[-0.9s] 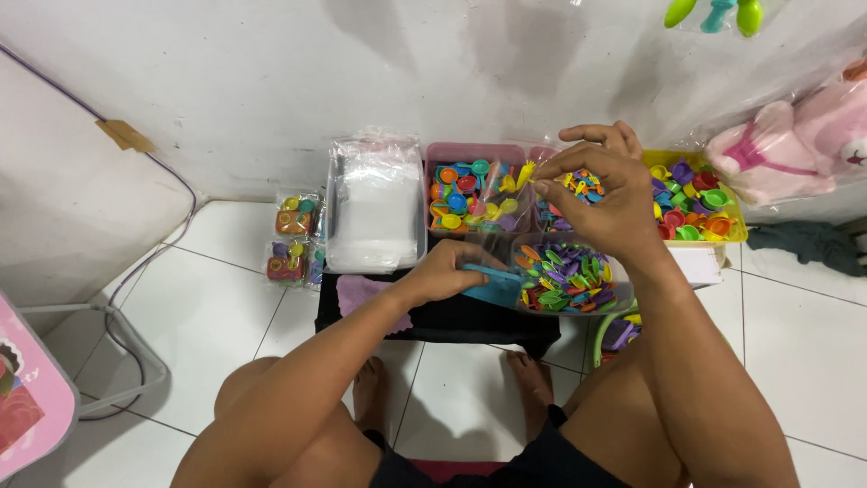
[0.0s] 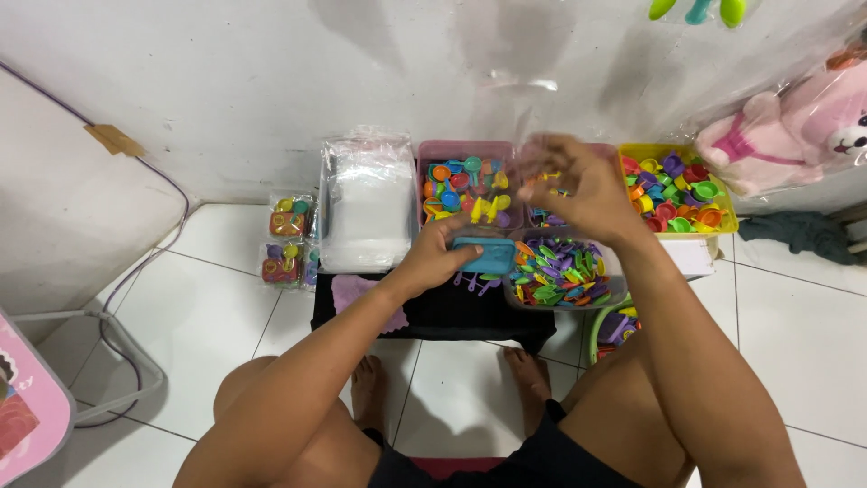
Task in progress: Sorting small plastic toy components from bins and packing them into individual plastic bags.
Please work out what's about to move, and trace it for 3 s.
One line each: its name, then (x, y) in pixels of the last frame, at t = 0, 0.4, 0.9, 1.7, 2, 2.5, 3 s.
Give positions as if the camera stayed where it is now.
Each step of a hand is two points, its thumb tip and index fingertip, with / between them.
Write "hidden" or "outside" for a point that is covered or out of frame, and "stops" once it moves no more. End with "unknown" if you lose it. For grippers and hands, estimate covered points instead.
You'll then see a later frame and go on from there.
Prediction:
clear plastic bag with blue tray and toy pieces: (490, 192) (491, 179) (482, 174) stops
left hand: (474, 248)/(477, 221) (476, 241)/(479, 213) (486, 237)/(492, 206) (479, 245)/(496, 214) (479, 242)/(492, 213) (481, 230)/(484, 205) (475, 226)/(470, 207)
right hand: (520, 196)/(528, 147) (501, 186)/(497, 184) (496, 179)/(492, 172) (506, 168)/(504, 172) (507, 165)/(501, 169) (490, 195)/(493, 177) (492, 181)/(493, 182)

